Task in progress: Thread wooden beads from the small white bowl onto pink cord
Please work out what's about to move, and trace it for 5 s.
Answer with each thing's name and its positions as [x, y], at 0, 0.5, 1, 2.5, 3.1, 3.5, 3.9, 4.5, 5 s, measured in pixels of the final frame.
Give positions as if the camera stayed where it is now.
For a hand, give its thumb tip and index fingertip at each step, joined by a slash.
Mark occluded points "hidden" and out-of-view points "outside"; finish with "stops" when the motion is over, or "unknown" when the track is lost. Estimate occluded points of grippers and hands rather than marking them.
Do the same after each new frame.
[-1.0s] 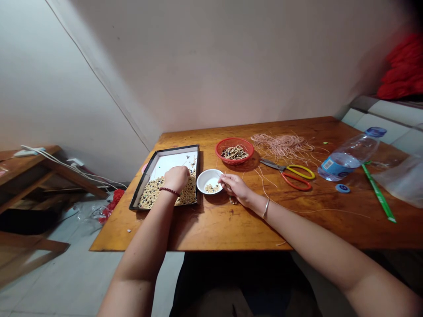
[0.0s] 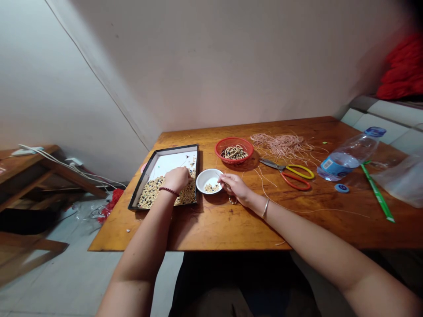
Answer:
left hand: [191, 180]/[188, 179] [207, 166]/[206, 169] [221, 173]/[218, 175] [221, 176]/[217, 176] [221, 176]/[217, 176] [220, 175]/[217, 178] [221, 177]/[220, 180] [221, 173]/[217, 176] [204, 164]/[200, 166]

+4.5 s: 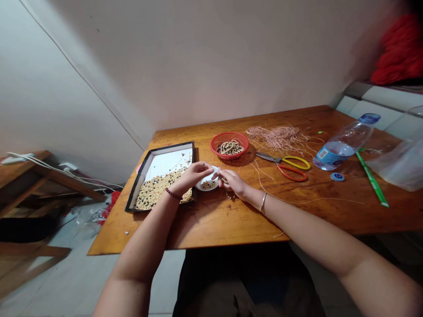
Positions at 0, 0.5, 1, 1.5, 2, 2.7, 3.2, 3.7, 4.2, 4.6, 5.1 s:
left hand: [216, 170]/[212, 173] [199, 162]/[196, 164] [184, 176]/[184, 174] [186, 175]/[185, 175] [187, 173]/[182, 173] [215, 173]/[211, 172] [216, 173]/[211, 173] [217, 174]/[211, 174] [216, 173]/[210, 173] [208, 171]/[207, 171] [210, 181]/[208, 181]
right hand: [217, 167]/[213, 179] [220, 172]/[221, 177] [222, 174]/[221, 180] [223, 172]/[220, 176] [224, 164]/[217, 174] [217, 172]/[217, 180] [219, 172]/[219, 180] [218, 172]/[218, 181] [220, 172]/[219, 180] stops

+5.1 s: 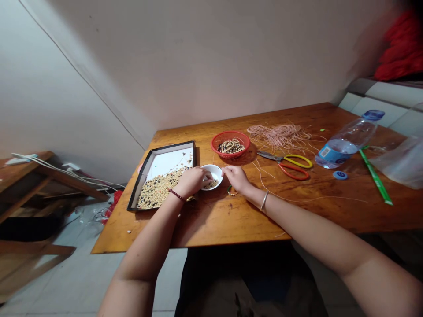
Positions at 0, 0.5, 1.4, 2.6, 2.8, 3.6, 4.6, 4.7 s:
left hand: [211, 180]/[209, 180] [216, 170]/[215, 171] [215, 169]/[214, 170] [218, 172]/[219, 174] [218, 169]/[217, 172] [216, 165]/[216, 171] [222, 176]/[222, 174] [221, 175]/[221, 174]
right hand: [222, 169]/[223, 178] [221, 169]/[221, 178] [220, 169]/[220, 178] [219, 164]/[217, 174] [217, 168]/[218, 176] [225, 161]/[217, 165] [221, 164]/[212, 167] [222, 163]/[212, 167]

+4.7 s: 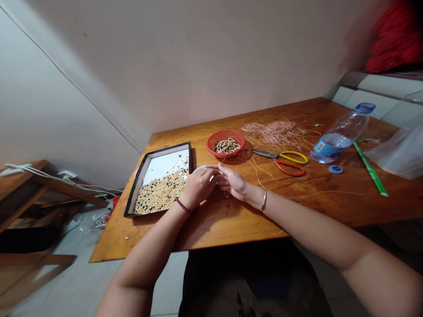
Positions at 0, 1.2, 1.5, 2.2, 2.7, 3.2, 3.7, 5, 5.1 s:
pink cord strung with beads: [224, 188] [224, 180] [223, 178] [216, 175] [213, 170] stops
left hand: [217, 176]/[217, 175] [215, 171]/[215, 174] [214, 171]/[214, 173] [212, 171]/[211, 171] [208, 162]/[208, 165] [205, 160]/[206, 165] [205, 160]/[206, 165] [206, 161]/[206, 165] [208, 163]/[207, 166]
right hand: [217, 164]/[207, 168] [225, 158]/[218, 162] [226, 155]/[222, 161] [211, 171]/[214, 178] [213, 170]/[214, 175] [214, 166]/[213, 174] [213, 168]/[214, 176] [219, 162]/[214, 170] [215, 163]/[210, 171]

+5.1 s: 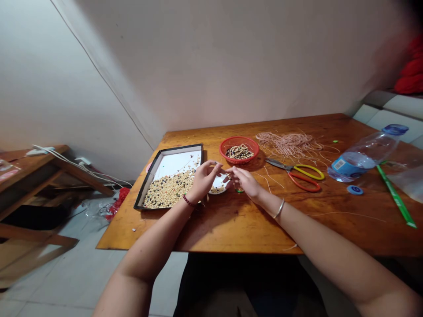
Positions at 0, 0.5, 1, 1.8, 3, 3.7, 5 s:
left hand: [224, 165]/[221, 169] [214, 159]/[214, 164] [214, 159]/[214, 164] [216, 161]/[215, 164] [214, 160]/[214, 164] [218, 164]/[218, 166] [219, 165]/[218, 168]
right hand: [229, 167]/[223, 173] [225, 173]/[225, 181] [234, 170]/[230, 175] [226, 174]/[226, 178] stops

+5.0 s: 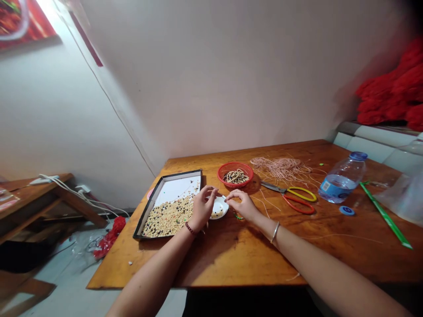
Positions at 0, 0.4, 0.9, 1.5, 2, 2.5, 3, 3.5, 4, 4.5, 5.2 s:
pink cord strung with beads: [223, 197] [223, 197] [223, 197] [223, 198] [224, 198] [225, 199] [227, 201] [229, 204] [231, 208] [226, 200] [225, 198]
left hand: [218, 190]/[218, 192] [215, 188]/[215, 191] [215, 188]/[215, 190] [213, 185]/[213, 189] [212, 185]/[212, 188] [209, 185]/[210, 187] [207, 183]/[208, 187] [200, 181]/[202, 185] [198, 181]/[199, 184] [203, 180]/[203, 185] [212, 184]/[211, 187]

